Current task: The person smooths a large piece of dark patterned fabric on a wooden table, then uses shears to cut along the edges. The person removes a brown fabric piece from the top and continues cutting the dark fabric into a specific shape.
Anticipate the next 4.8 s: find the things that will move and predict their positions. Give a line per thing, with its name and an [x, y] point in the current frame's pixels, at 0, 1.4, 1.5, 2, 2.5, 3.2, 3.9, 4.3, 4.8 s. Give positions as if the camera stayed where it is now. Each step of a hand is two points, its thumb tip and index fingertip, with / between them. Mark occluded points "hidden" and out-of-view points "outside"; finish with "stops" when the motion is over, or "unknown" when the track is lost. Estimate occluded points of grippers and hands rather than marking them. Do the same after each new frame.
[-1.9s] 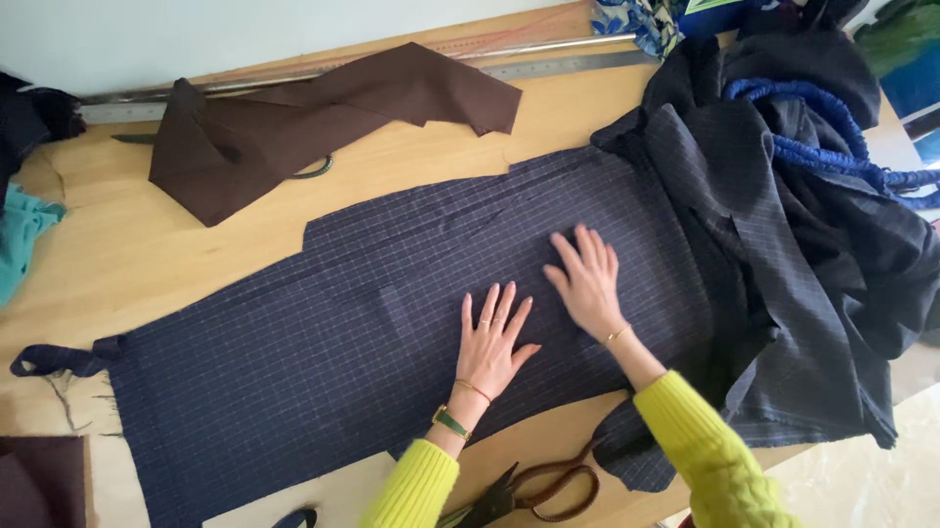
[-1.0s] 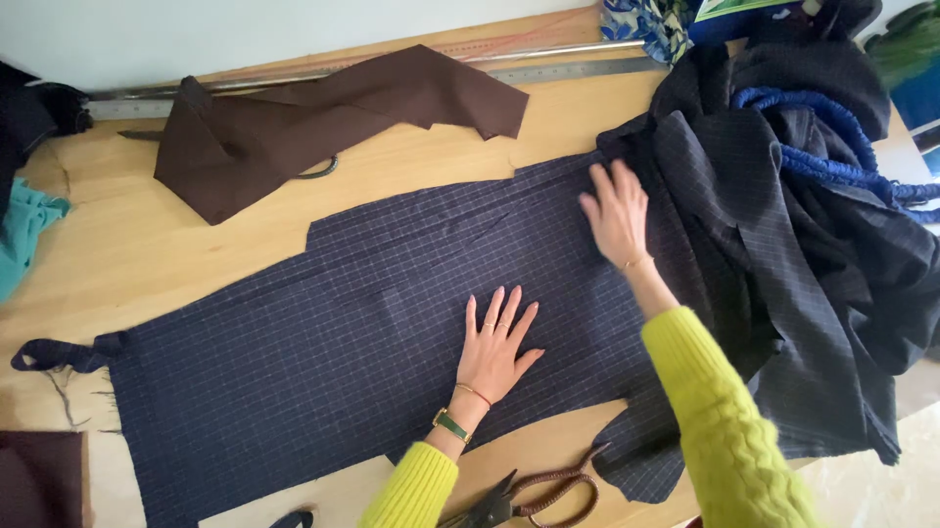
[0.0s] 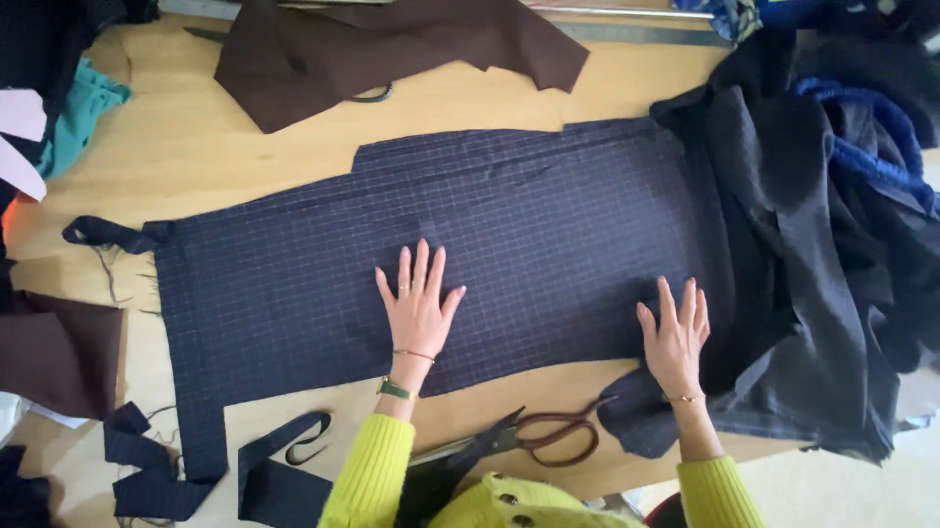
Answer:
left hand: [462, 288]/[440, 248] [519, 343]/[522, 324] [528, 340]/[532, 321] [558, 336]/[559, 317] [561, 335]/[563, 311] [562, 334]/[566, 311] [556, 338]/[553, 305] [479, 326]/[453, 291] [307, 362]/[272, 353]
right hand: [639, 309]/[661, 281] [634, 382]/[640, 363] [631, 378]/[634, 360] [635, 357]/[637, 340] [691, 278]/[706, 259] [667, 175]/[671, 156] [630, 169]/[645, 142] [602, 271]/[618, 242] [507, 325]/[515, 290]

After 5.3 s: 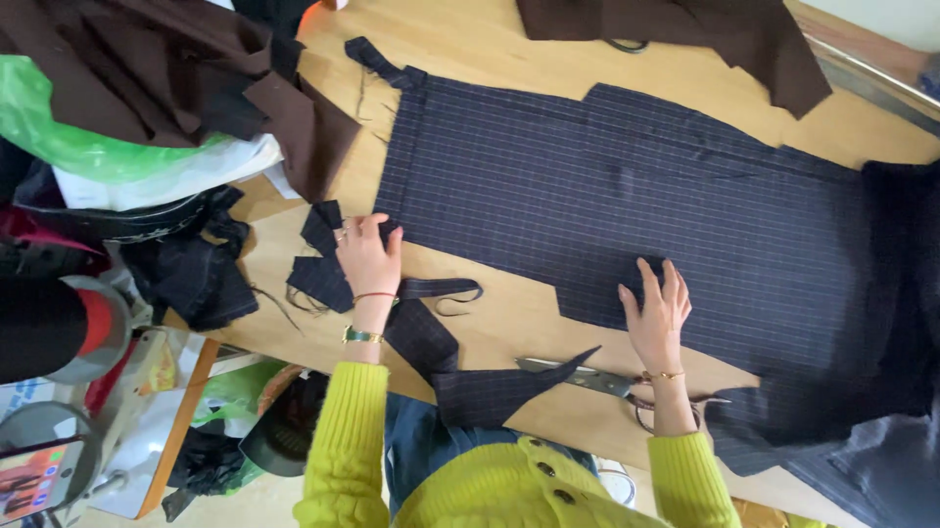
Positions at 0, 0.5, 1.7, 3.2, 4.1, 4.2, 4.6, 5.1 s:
left hand: [401, 228]/[385, 218] [409, 225]/[390, 212] [410, 217]/[399, 219] [554, 218]/[546, 168] [562, 221]/[566, 187] [562, 221]/[564, 186] [494, 182]/[467, 146] [428, 164]/[415, 151]
right hand: [621, 288]/[641, 261] [593, 286]/[596, 264] [598, 260]/[593, 263] [619, 179]/[627, 174] [568, 219]/[579, 192] [572, 223]/[583, 197] [575, 231]/[588, 204] [575, 231]/[587, 204]

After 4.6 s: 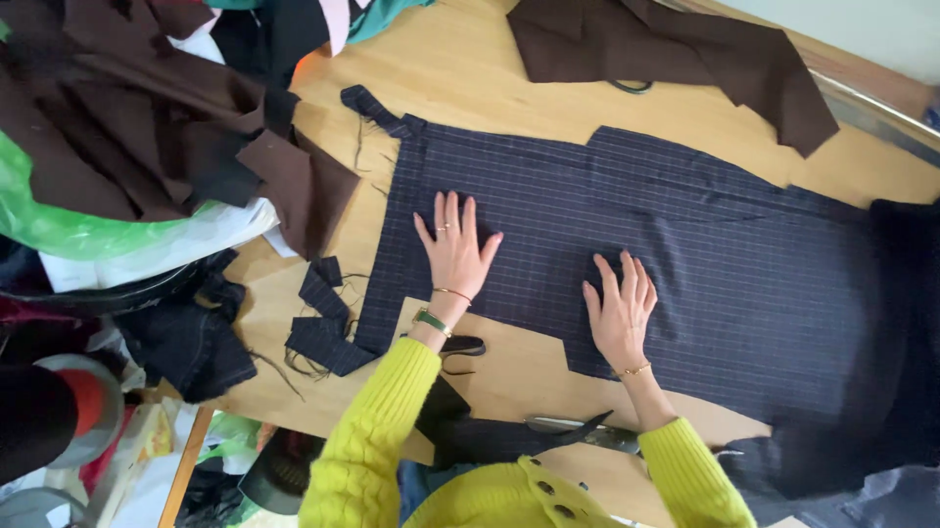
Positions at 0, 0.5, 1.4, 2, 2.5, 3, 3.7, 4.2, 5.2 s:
left hand: [500, 235]/[472, 200] [430, 210]/[417, 196] [429, 203]/[422, 198] [430, 208]/[412, 194] [488, 224]/[471, 183] [482, 206]/[464, 179] [551, 254]/[537, 216] [516, 228]/[490, 203] [649, 287]/[662, 249]
right hand: [585, 286]/[598, 258] [585, 285]/[597, 258] [585, 284]/[597, 257] [585, 284]/[597, 257] [585, 284]/[598, 256] [586, 284]/[600, 257] [591, 294]/[608, 266] [639, 334]/[657, 306] [675, 277]/[693, 246]

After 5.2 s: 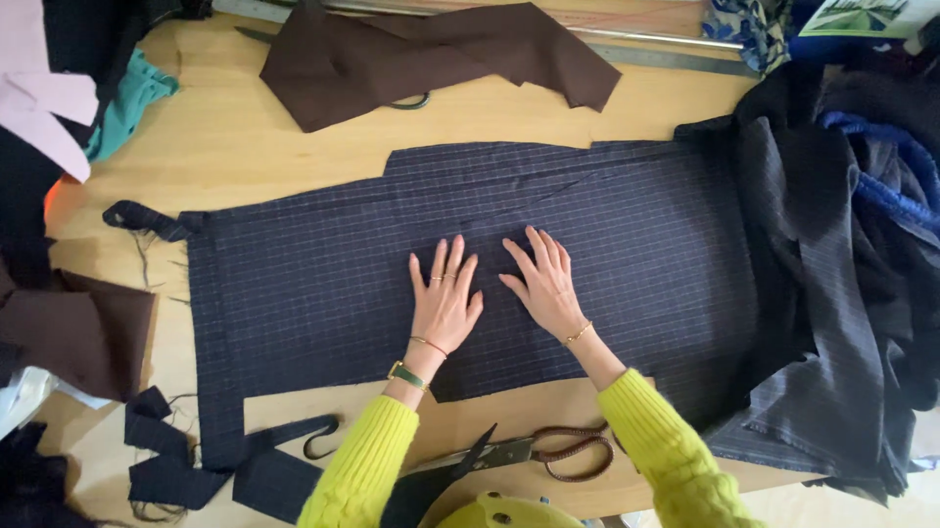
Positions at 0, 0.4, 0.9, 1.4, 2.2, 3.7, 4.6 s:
left hand: [482, 293]/[478, 254] [521, 295]/[508, 246] [558, 309]/[553, 254] [558, 308]/[556, 254] [561, 310]/[560, 258] [500, 413]/[479, 361] [394, 333]/[365, 303]
right hand: [499, 276]/[505, 241] [539, 255]/[544, 222] [596, 220]/[605, 190] [667, 200]/[682, 177] [616, 201]/[640, 169] [632, 374]/[651, 340] [556, 342]/[569, 305]

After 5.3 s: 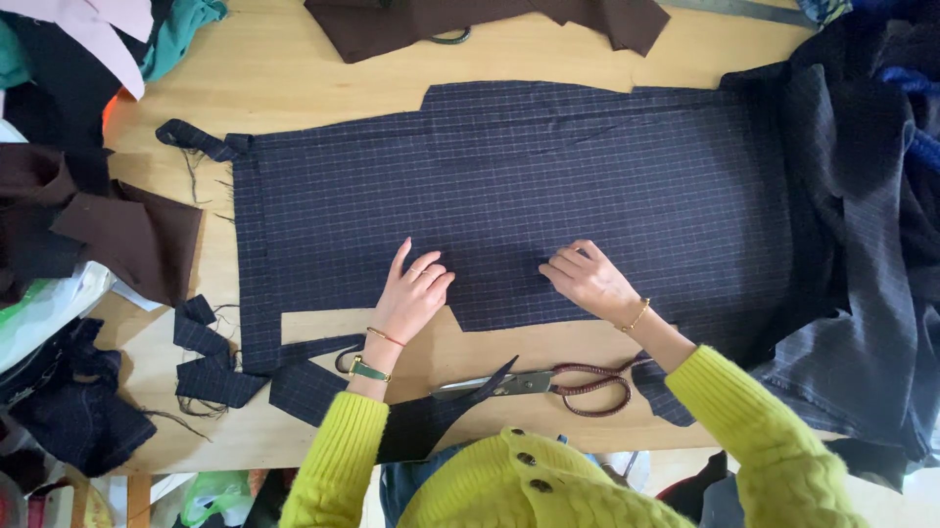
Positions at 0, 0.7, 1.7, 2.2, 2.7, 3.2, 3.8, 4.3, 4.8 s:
left hand: [448, 282]/[453, 275] [443, 280]/[443, 278] [450, 279]/[450, 275] [496, 254]/[498, 216] [557, 285]/[561, 237] [582, 299]/[593, 252] [600, 290]/[609, 242] [598, 290]/[616, 251] [625, 289]/[634, 241]
right hand: [547, 273]/[544, 269] [551, 271]/[550, 268] [553, 268]/[550, 263] [536, 255]/[537, 230] [621, 233]/[639, 208] [733, 219]/[758, 203] [625, 250]/[646, 218] [639, 246]/[659, 216] [692, 208]/[719, 181]

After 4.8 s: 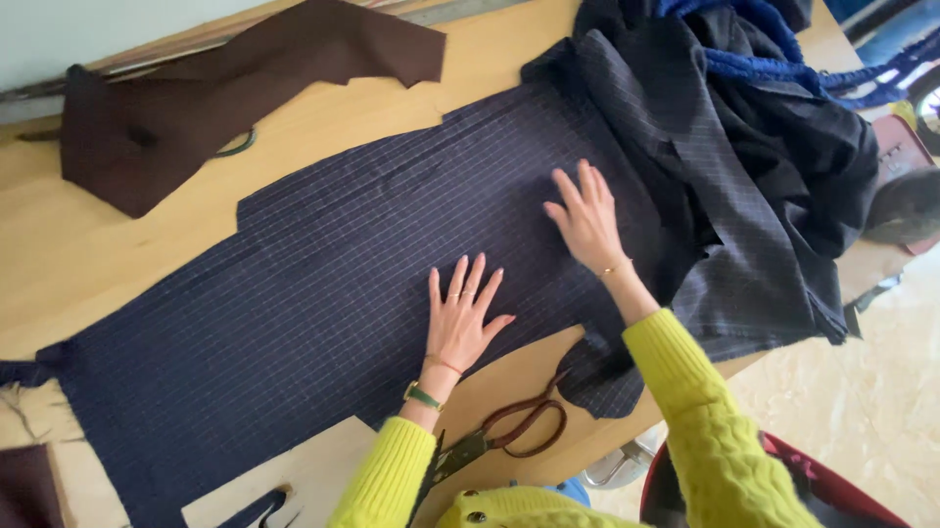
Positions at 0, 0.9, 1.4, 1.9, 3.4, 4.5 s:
tailor's shears with red-brown handles: [482, 441] [482, 441] [482, 441] [482, 441] [482, 435] [433, 479]
dark checked fabric offcut with pointed tip: [257, 512] [257, 512] [257, 512] [257, 512] [257, 512] outside
left hand: [513, 317]/[500, 270] [407, 291]/[354, 268] [275, 351]/[217, 344] [186, 497]/[130, 510] outside/[290, 506] outside
right hand: [545, 208]/[556, 174] [440, 222]/[429, 189] [438, 224]/[426, 192] [473, 410]/[445, 383] [516, 442]/[487, 419] [456, 523]/[440, 481]

